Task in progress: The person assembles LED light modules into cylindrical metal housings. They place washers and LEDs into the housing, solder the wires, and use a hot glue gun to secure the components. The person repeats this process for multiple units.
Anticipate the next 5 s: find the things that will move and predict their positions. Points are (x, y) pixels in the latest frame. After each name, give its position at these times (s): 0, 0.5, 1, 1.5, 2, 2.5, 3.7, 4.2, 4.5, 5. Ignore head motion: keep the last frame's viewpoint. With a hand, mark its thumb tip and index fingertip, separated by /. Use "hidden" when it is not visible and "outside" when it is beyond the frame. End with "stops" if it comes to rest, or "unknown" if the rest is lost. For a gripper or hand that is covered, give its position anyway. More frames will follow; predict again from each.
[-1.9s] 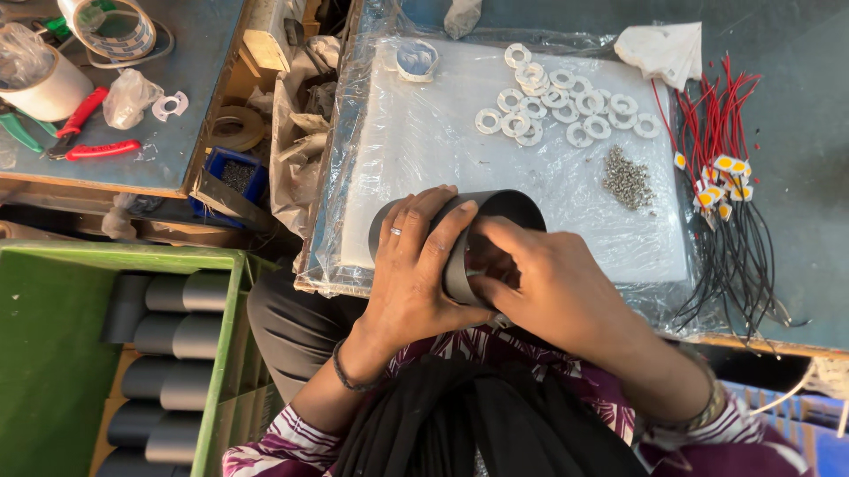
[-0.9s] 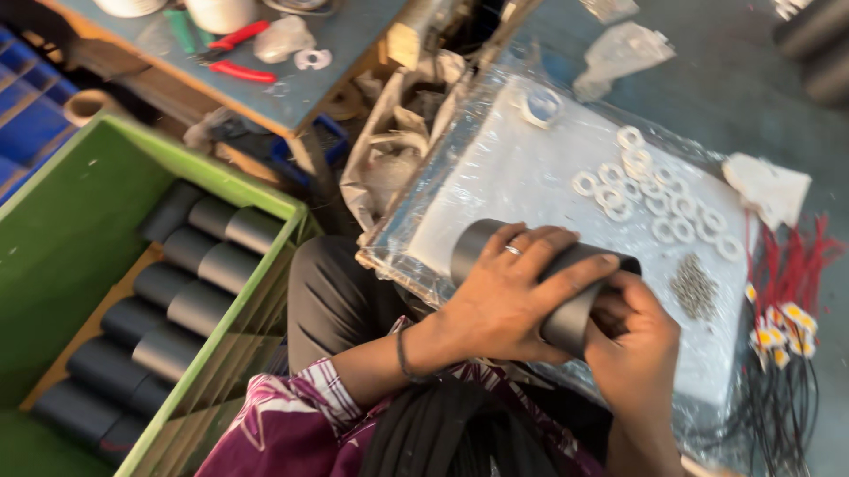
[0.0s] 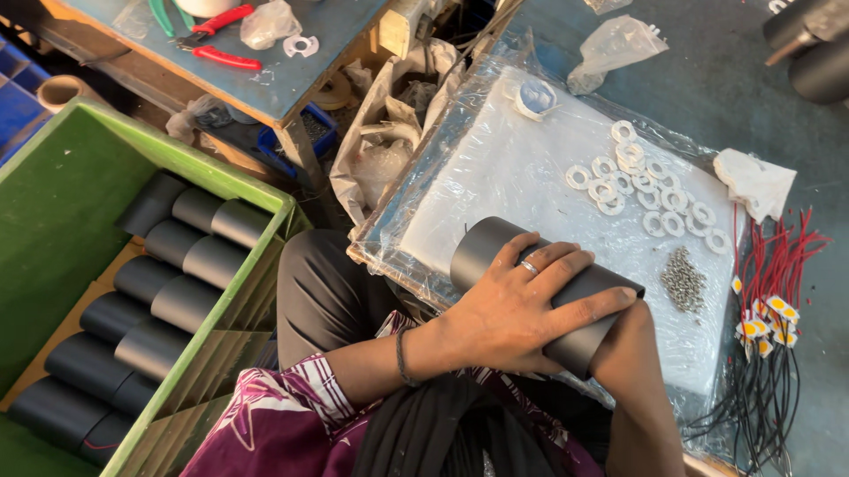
dark grey metal cylinder housing: (544, 291) (491, 207) (491, 207) (461, 185) (347, 125) (83, 429) (124, 388) stops
left hand: (566, 376)/(630, 295) (464, 207)/(453, 118) (424, 180)/(491, 174) (404, 160)/(459, 147) (291, 100)/(312, 83) (78, 394)/outside (224, 407)/(116, 293) unknown
right hand: (572, 325)/(571, 297) (671, 343)/(682, 340) (494, 275)/(481, 248) (466, 264)/(464, 270) (472, 253)/(462, 288) (497, 212)/(496, 232) (449, 268)/(441, 274) (476, 301)/(476, 310) outside outside

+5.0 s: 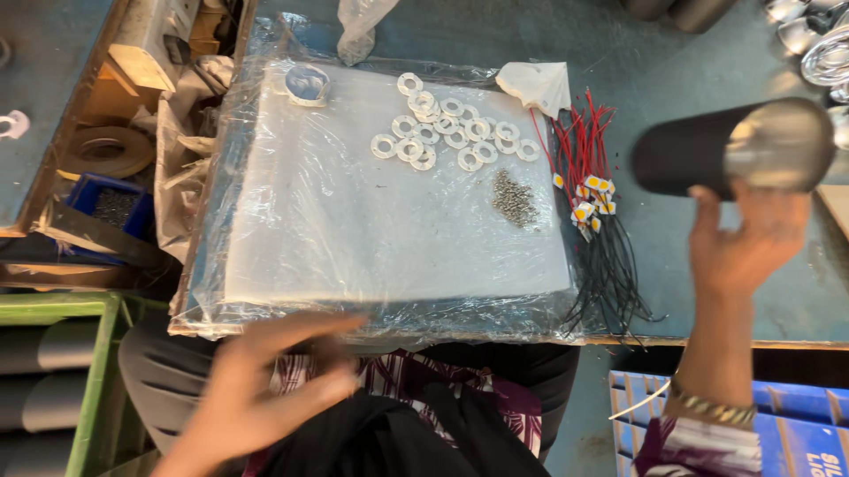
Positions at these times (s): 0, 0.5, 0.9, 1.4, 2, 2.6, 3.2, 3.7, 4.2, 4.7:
dark grey metal cylinder housing: (730, 150) (392, 297) (384, 292) (362, 280) (372, 297) (369, 288) (397, 238) stops
LED chip with red and black wires: (557, 182) (557, 182) (557, 182) (557, 182) (554, 181) (537, 182) (468, 125) (388, 59) (393, 105) (395, 103)
left hand: (347, 389)/(354, 325) (404, 349)/(321, 279) (406, 350)/(322, 247) (331, 361)/(367, 197) (279, 269)/(314, 151) (337, 301)/(343, 286) (393, 162)/(399, 99) (331, 53)/(331, 71) (374, 105)/(375, 113) (381, 103)/(370, 114)
right hand: (700, 187)/(733, 182) (388, 377)/(370, 367) (469, 339)/(516, 280) (432, 316)/(420, 231) (558, 198)/(559, 182) (538, 192)/(540, 184) (543, 96)/(536, 78) (447, 73)/(450, 61) (423, 101)/(428, 97) (407, 108)/(411, 85)

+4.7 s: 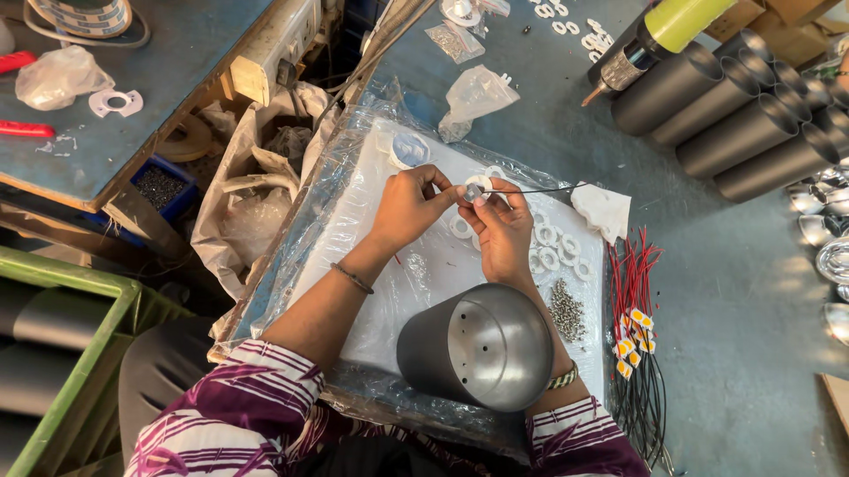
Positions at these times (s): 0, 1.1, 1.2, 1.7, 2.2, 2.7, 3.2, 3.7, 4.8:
LED chip with red and black wires: (472, 193) (472, 193) (472, 192) (471, 196) (356, 108) (386, 109) stops
white plastic ring washer: (478, 187) (473, 189) (472, 188) (470, 194) (357, 108) (388, 110) (384, 111) stops
small white paste applicator stick: hidden hidden hidden hidden hidden (425, 156) (412, 144) (412, 155) (416, 163)
left hand: (462, 191)/(446, 195) (461, 193)/(452, 192) (461, 192)/(450, 192) (459, 199)/(454, 200) (345, 104)/(346, 116) (380, 114)/(383, 127) (375, 118)/(379, 130) stops
right hand: (481, 201)/(490, 181) (483, 194)/(479, 193) (482, 194)/(474, 197) (479, 196)/(472, 194) (456, 169)/(461, 144) (433, 155)/(438, 151) (418, 140)/(422, 140) (421, 150)/(421, 153) (425, 161)/(424, 169)

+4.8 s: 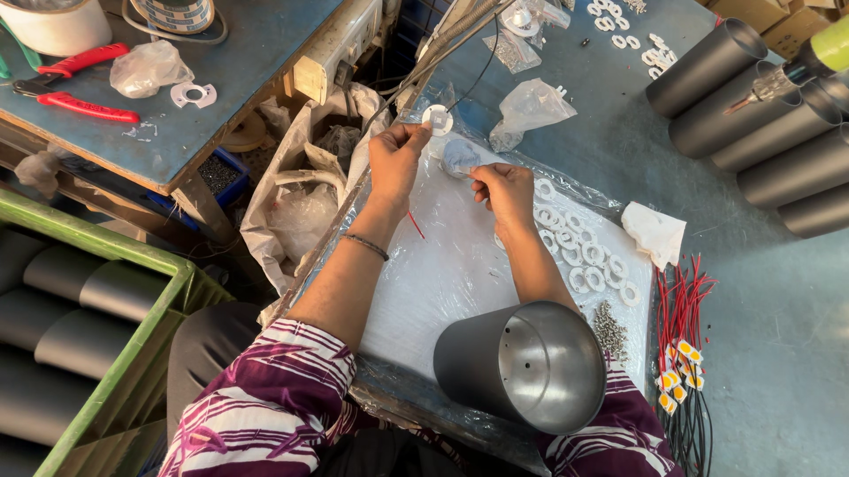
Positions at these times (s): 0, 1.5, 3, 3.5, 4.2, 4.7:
LED chip with red and black wires: (436, 121) (433, 127) (438, 131) (453, 146) stops
white plastic ring washer: (436, 121) (433, 127) (438, 131) (453, 146) stops
small white paste applicator stick: (464, 172) (497, 144) (485, 138) (472, 142) (464, 143) (469, 138)
left hand: (427, 125)/(430, 139) (423, 134)/(427, 138) (425, 136)/(424, 142) (442, 147)/(438, 153) stops
right hand: (474, 171)/(472, 178) (510, 153)/(511, 144) (500, 144)/(502, 137) (486, 146)/(486, 140) (481, 156)/(476, 145) (490, 151)/(488, 139)

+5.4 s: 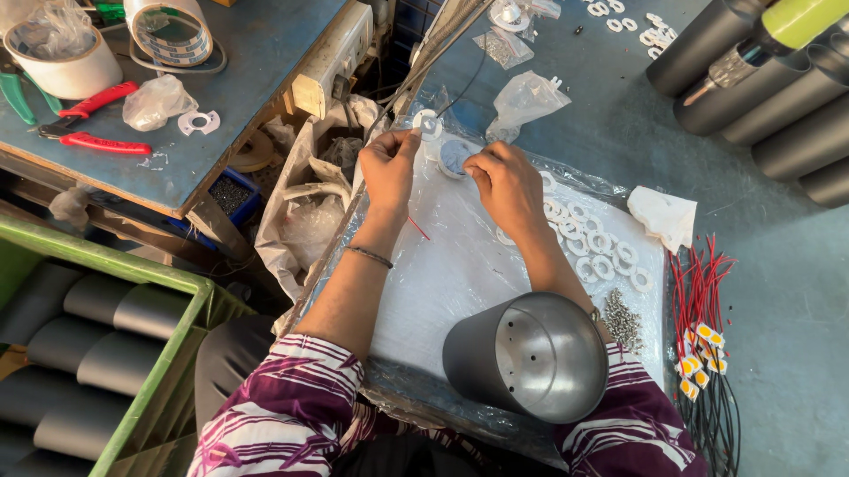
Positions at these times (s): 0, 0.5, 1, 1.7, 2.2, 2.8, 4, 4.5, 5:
LED chip with red and black wires: (427, 125) (477, 137) (590, 353) (531, 367) hidden hidden hidden hidden (490, 392)
white plastic ring washer: (427, 125) (477, 137) (590, 348) (532, 370) hidden hidden hidden hidden (492, 395)
left hand: (417, 128)/(421, 137) (462, 142)/(463, 153) (554, 364)/(576, 350) (474, 467)/(452, 356) outside/(425, 382) (479, 452)/(459, 433) (411, 476)/(415, 415) (456, 418)/(429, 415) (442, 417)/(420, 411)
right hand: (469, 171)/(468, 169) (551, 118)/(546, 79) (605, 353)/(607, 327) (587, 396)/(546, 371) (545, 466)/(577, 412) (576, 462)/(565, 430) outside/(532, 416) (663, 381)/(654, 269) unknown

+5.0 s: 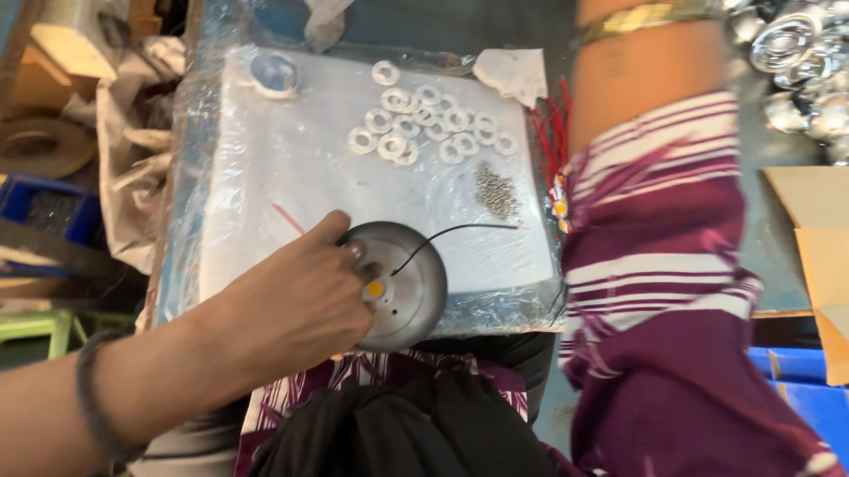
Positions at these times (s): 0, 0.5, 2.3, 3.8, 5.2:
green electric screwdriver: hidden hidden (620, 141) (589, 225) (585, 223)
left hand: (336, 326)/(312, 330) (335, 330)/(306, 337) (363, 308)/(338, 307) (366, 325)/(344, 310) (371, 326)/(352, 311)

